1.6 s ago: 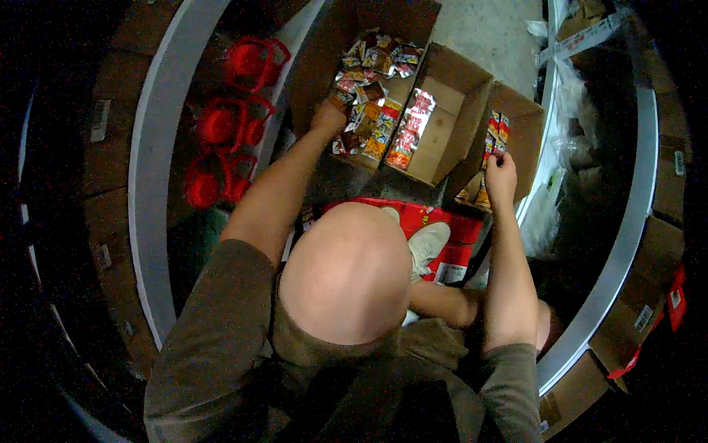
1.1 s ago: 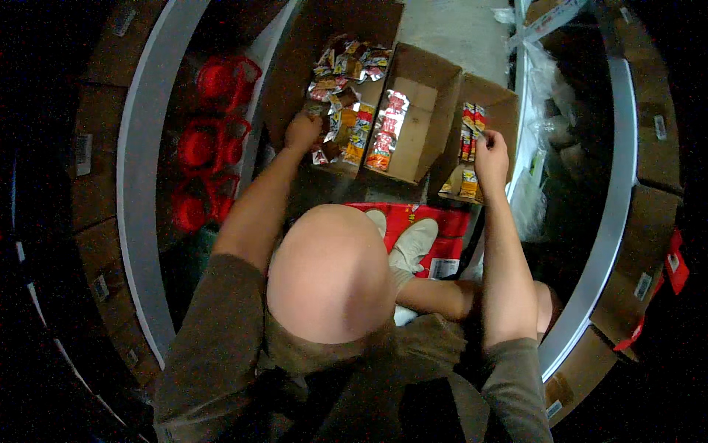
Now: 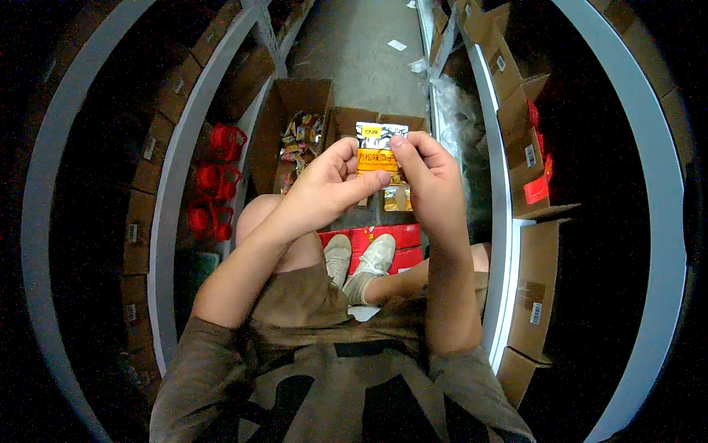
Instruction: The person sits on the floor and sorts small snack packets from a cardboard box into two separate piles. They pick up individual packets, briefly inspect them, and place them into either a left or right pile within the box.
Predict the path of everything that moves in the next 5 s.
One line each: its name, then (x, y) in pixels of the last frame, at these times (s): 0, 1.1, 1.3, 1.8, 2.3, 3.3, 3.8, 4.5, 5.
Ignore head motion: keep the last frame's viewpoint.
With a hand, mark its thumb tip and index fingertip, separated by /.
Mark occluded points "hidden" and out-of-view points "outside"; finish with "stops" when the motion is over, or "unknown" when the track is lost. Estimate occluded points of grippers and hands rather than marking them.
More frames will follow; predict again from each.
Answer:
orange and white snack packet: (381, 153) (372, 151) (367, 156) (361, 152) (370, 154) (370, 161) (359, 148) (364, 153) (413, 164)
left hand: (387, 173)/(384, 155) (363, 164)/(358, 154) (361, 172)/(350, 160) (352, 163)/(344, 158) (358, 171)/(349, 162) (359, 177)/(353, 168) (351, 167)/(342, 162) (357, 171)/(350, 162) (342, 153)/(324, 110)
right hand: (396, 143)/(388, 149) (381, 157)/(377, 157) (378, 161)/(377, 159) (373, 161)/(389, 151) (381, 171)/(389, 161) (391, 158)/(392, 152) (373, 179)/(376, 174) (377, 178)/(382, 164) (416, 171)/(417, 172)

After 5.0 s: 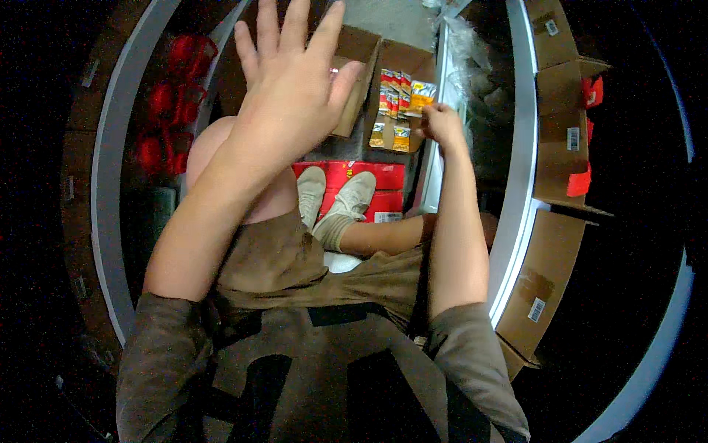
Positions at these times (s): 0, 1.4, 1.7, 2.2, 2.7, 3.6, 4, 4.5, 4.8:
orange and white snack packet: hidden hidden hidden hidden (273, 97) (316, 35) (381, 17) (413, 3) (414, 23)
left hand: (346, 65)/(330, 6) (355, 79)/(348, 46) (327, 59)/(319, 32) (244, 41)/(234, 36) (281, 119)/(272, 114) (309, 23)/(305, 38) outside/(341, 5) outside outside/(397, 9)
right hand: (422, 107)/(423, 109) (385, 134)/(394, 129) (387, 88)/(398, 90) (352, 89)/(373, 73) (346, 104)/(366, 77) (380, 49)/(366, 62) (408, 17)/(380, 18) (417, 4)/(407, 3) (419, 24)/(410, 25)

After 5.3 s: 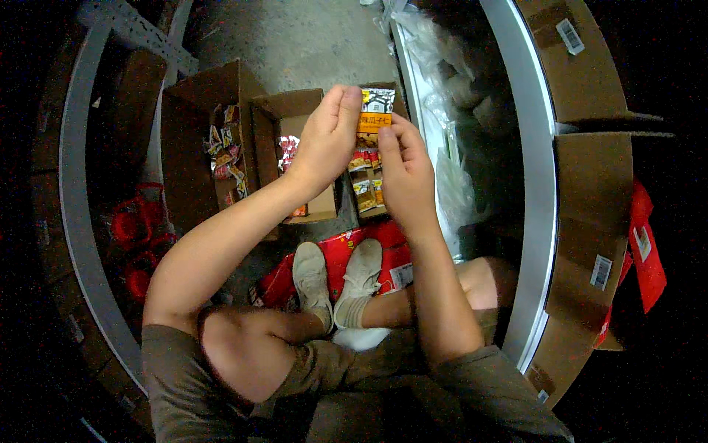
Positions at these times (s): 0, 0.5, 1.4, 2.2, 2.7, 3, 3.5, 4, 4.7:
orange and white snack packet: (375, 115) (370, 132) (402, 266) (412, 286) (413, 265) (456, 254) (426, 254) (415, 242) (404, 229)
left hand: (358, 93)/(359, 104) (346, 100)/(357, 114) (378, 256)/(368, 226) (410, 274)/(393, 244) (411, 249)/(381, 226) (450, 258)/(415, 223) (429, 239)/(404, 211) (422, 227)/(396, 206) (414, 205)/(383, 191)
right hand: (387, 134)/(378, 136) (389, 169)/(380, 169) (421, 305)/(406, 270) (404, 317)/(389, 284) (419, 311)/(406, 251) (472, 279)/(460, 220) (443, 258)/(425, 233) (426, 238)/(413, 214) (438, 222)/(419, 202)

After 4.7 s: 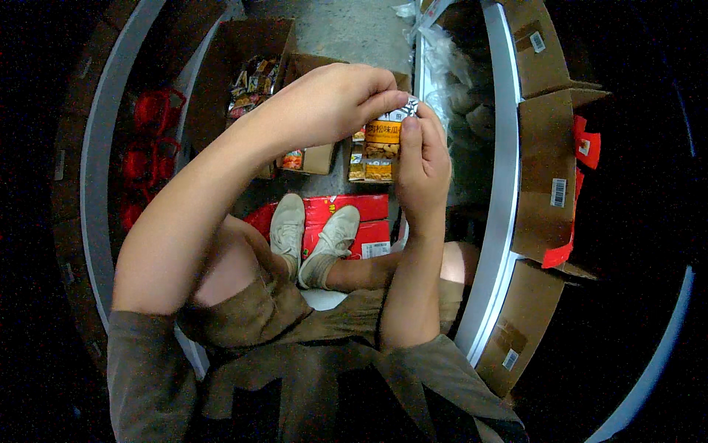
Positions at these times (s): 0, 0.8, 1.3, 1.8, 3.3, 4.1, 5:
orange and white snack packet: (387, 128) (385, 136) (381, 168) (383, 148) hidden hidden hidden
orange and white snack packet: hidden hidden hidden hidden hidden (263, 102) (418, 143)
small cardboard box with pink packets: (311, 127) (311, 127) (311, 127) (314, 107) (315, 88) stops
small cardboard box with red and orange packets: (377, 136) (377, 136) (377, 136) (380, 113) (374, 92) stops
left hand: (398, 101)/(379, 99) (351, 87)/(340, 84) (360, 126)/(327, 136) (358, 104)/(341, 110) (252, 154)/(244, 139) (260, 105)/(264, 100) (429, 168)/(426, 133)
right hand: (413, 122)/(402, 119) (394, 133)/(394, 139) (387, 171)/(389, 172) (380, 160)/(384, 151) (355, 163)/(358, 152) (359, 107)/(360, 102) (440, 107)/(426, 115)

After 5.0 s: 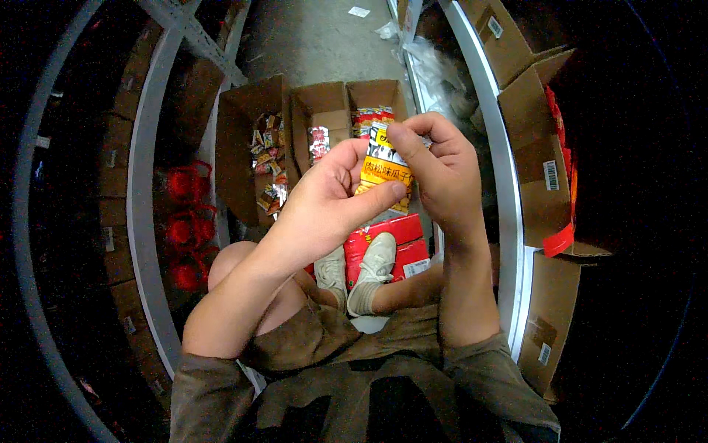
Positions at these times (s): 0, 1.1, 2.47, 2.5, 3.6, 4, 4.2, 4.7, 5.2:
orange and white snack packet: (388, 167) (383, 163) (343, 128) (341, 129) (331, 143) (335, 143) (392, 102) (396, 169) (406, 178)
left hand: (401, 187)/(396, 156) (396, 158)/(407, 151) (302, 99)/(330, 98) (299, 99)/(327, 98) (300, 88)/(353, 101) (314, 96)/(351, 117) (333, 94)/(344, 99) (351, 106)/(338, 97) (347, 122)/(338, 124)
right hand: (396, 130)/(392, 139) (394, 129)/(389, 132) (369, 150)/(367, 152) (367, 152)/(366, 154) (332, 180)/(327, 169) (350, 169)/(343, 162) (401, 122)/(397, 121) (398, 179)/(394, 183) (398, 182)/(399, 191)

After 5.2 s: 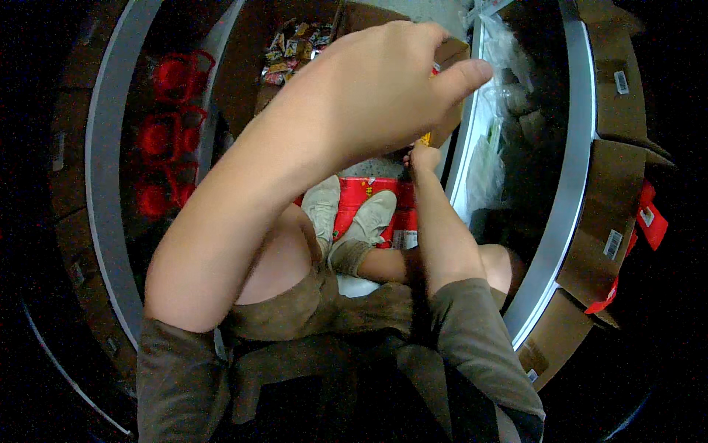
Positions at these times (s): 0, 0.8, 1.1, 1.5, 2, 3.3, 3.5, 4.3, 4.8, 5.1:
red and white snack packet: hidden (310, 89) (310, 89) (316, 91) (304, 47) (558, 315) (503, 329) (495, 318) (509, 308) (509, 298)
left hand: (477, 80)/(443, 69) outside (278, 0)/(274, 2) (312, 104)/(302, 102) (295, 66)/(296, 70) (505, 262)/(487, 250) (493, 270)/(492, 244) (459, 298)/(431, 295) (472, 304)/(477, 252) (458, 290)/(449, 278)
right hand: (415, 140)/(412, 149) (404, 136)/(415, 133) (406, 126)/(417, 112) (404, 128)/(409, 121) (397, 79)/(389, 81) (585, 279)/(544, 283) (538, 281)/(509, 277) (516, 260)/(500, 251) (536, 241)/(511, 234) (546, 262)/(530, 240)

